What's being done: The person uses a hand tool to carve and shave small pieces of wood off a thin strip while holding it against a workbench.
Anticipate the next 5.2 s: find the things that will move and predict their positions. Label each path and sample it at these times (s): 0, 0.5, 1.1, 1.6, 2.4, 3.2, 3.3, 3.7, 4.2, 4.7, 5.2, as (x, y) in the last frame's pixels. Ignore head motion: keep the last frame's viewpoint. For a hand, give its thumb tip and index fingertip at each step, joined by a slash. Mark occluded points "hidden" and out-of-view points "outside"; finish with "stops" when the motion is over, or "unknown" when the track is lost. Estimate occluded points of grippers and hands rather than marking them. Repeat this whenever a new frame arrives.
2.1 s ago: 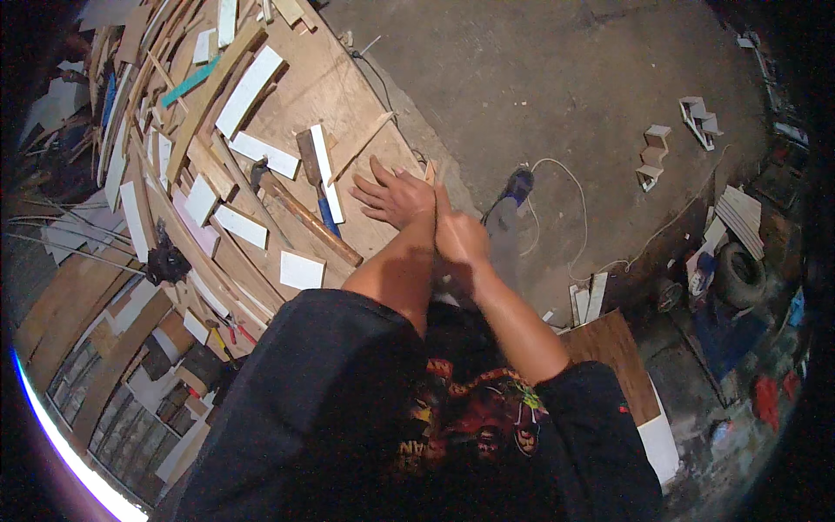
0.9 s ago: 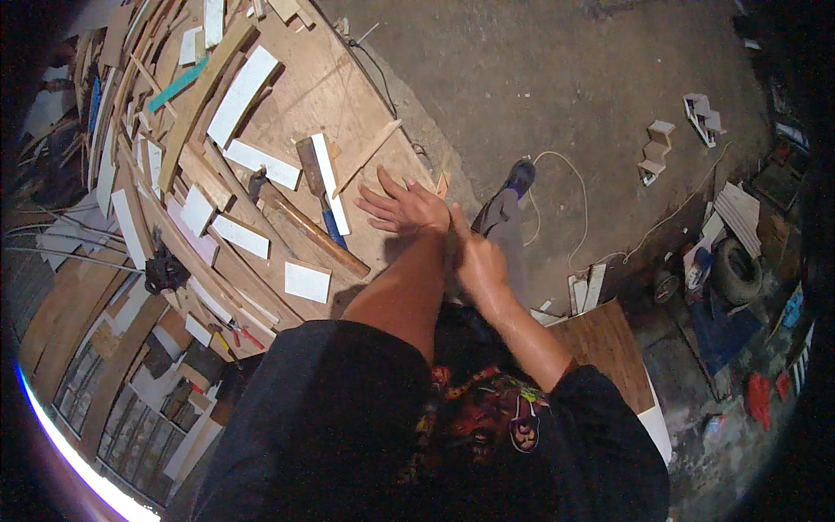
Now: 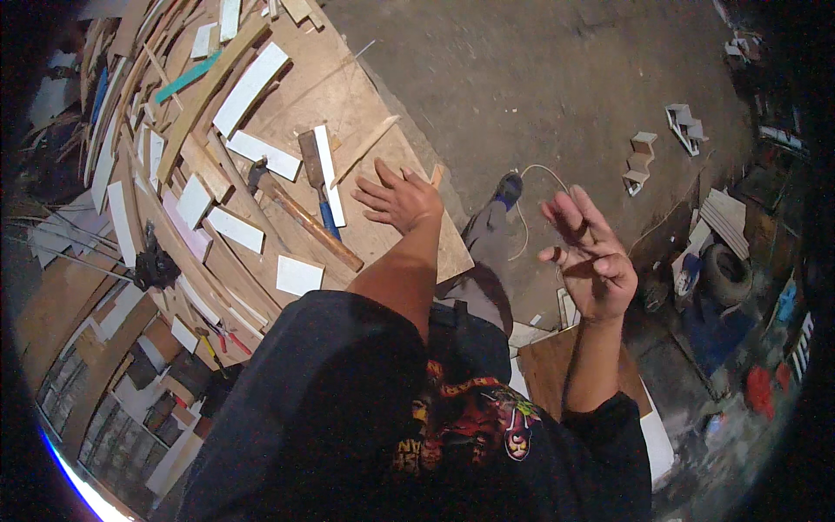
thin metal saw blade: (578, 249) (457, 168) (437, 193) (444, 216) (443, 199) (440, 203) (435, 191) (442, 210) (442, 217) (443, 204) (440, 197)
right hand: (600, 237)/(563, 191) (471, 212)/(477, 185) (448, 214)/(451, 173) (457, 243)/(457, 204) (448, 224)/(454, 185) (449, 224)/(452, 184) (448, 219)/(451, 179) (448, 233)/(456, 193) stops

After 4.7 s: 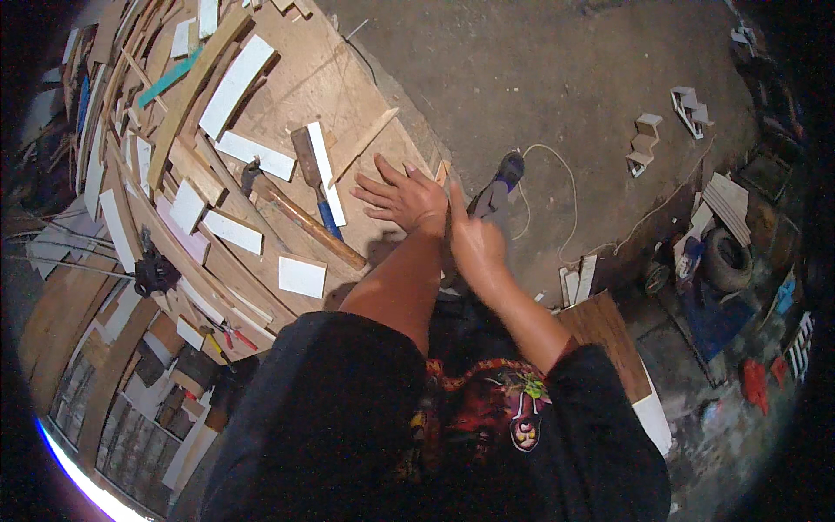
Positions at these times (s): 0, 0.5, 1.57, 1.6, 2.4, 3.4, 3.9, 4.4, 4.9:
thin metal saw blade: (449, 198) (446, 191) (447, 194) (446, 208) (461, 219) (432, 189) (439, 196) (442, 200) (448, 203)
right hand: (460, 234)/(463, 188) (458, 228)/(461, 182) (460, 230)/(462, 182) (462, 242)/(463, 193) (466, 229)/(464, 198) (433, 236)/(437, 197) (450, 226)/(447, 179) (446, 233)/(446, 208) (457, 235)/(454, 189)

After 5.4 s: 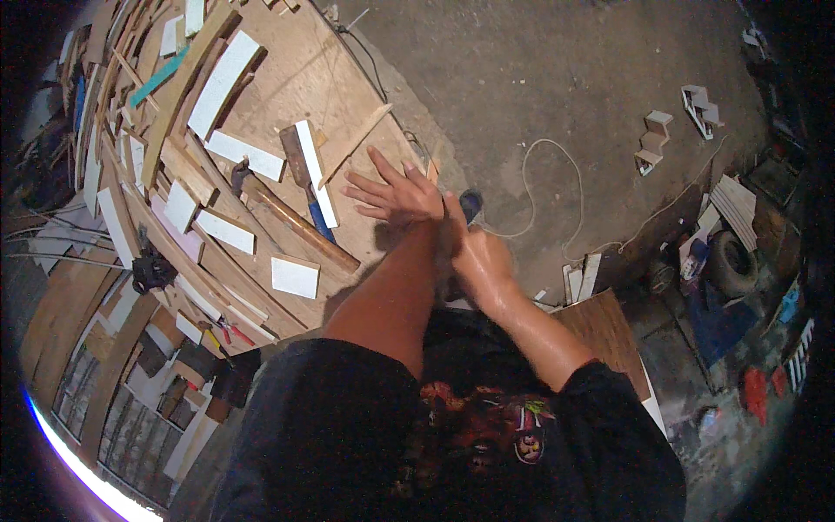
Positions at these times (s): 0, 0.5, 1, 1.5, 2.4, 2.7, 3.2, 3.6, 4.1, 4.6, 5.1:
thin metal saw blade: (444, 205) (444, 204) (437, 192) (436, 182) (449, 212) (447, 206) (446, 202) (435, 189) (434, 187) (437, 194) (440, 198)
right hand: (451, 237)/(453, 192) (444, 246)/(457, 224) (448, 238)/(450, 199) (447, 220)/(446, 173) (467, 261)/(464, 207) (462, 241)/(457, 191) (463, 236)/(455, 191) (443, 229)/(445, 211) (437, 232)/(447, 227) (432, 239)/(448, 231) (432, 239)/(448, 232)

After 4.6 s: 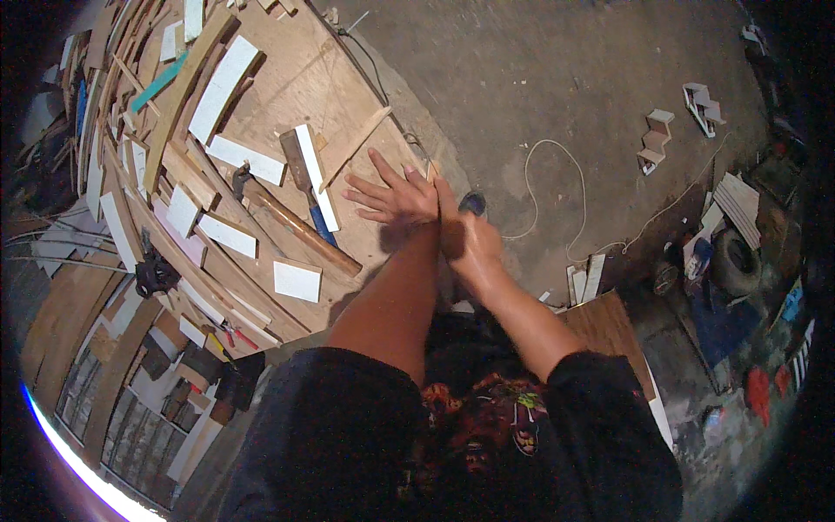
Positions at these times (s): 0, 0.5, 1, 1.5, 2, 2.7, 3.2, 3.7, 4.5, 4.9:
thin metal saw blade: (437, 196) (440, 201) (445, 209) (444, 209) (441, 203) (438, 187) (456, 214) (450, 216) (441, 195) (438, 184)
right hand: (433, 241)/(449, 233) (432, 242)/(449, 234) (442, 246)/(452, 240) (447, 248)/(452, 239) (438, 245)/(448, 245) (453, 233)/(454, 184) (453, 253)/(465, 200) (466, 223)/(461, 221) (450, 184)/(455, 211) (448, 188)/(449, 207)

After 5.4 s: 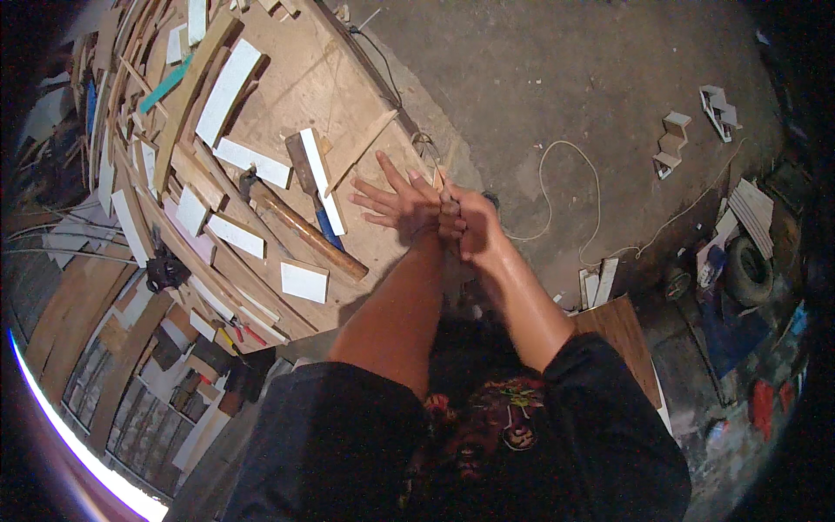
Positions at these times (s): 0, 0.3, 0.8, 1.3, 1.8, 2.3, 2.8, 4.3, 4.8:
thin metal saw blade: (441, 177) (445, 183) (441, 175) (442, 191) (450, 208) (449, 211) (449, 202) (453, 209) (457, 215)
right hand: (457, 190)/(450, 205) (452, 193)/(453, 211) (458, 190)/(455, 205) (456, 199)/(458, 219) (451, 212)/(453, 228) (457, 212)/(461, 226) (450, 226)/(453, 230) (457, 211)/(454, 215) (449, 235)/(451, 227)

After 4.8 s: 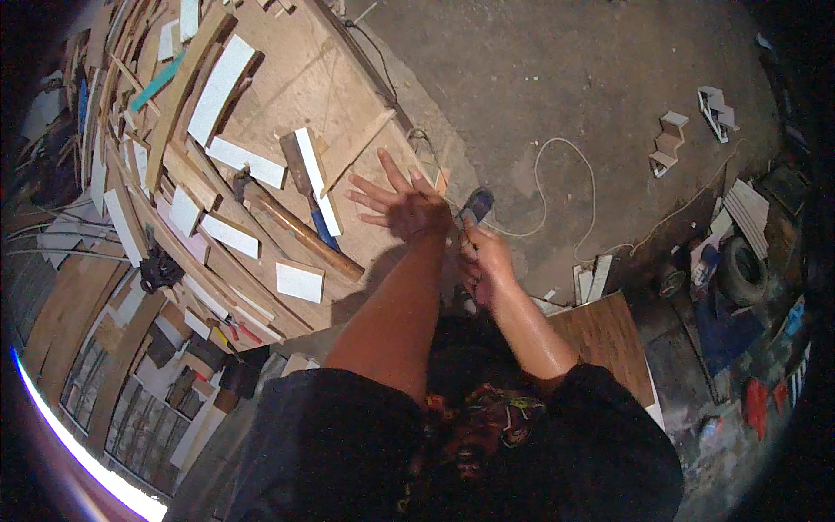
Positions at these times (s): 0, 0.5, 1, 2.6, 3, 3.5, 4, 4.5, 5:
thin metal saw blade: (454, 214) (449, 208) (446, 189) (446, 197) (452, 219) (446, 190) (440, 168) (447, 192) (453, 220)
right hand: (446, 235)/(447, 226) (461, 205)/(451, 217) (456, 209)/(456, 221) (456, 216)/(457, 217) (454, 227)/(450, 227) (456, 207)/(451, 223) (459, 211)/(455, 221) (457, 206)/(454, 218) (457, 223)/(457, 224)

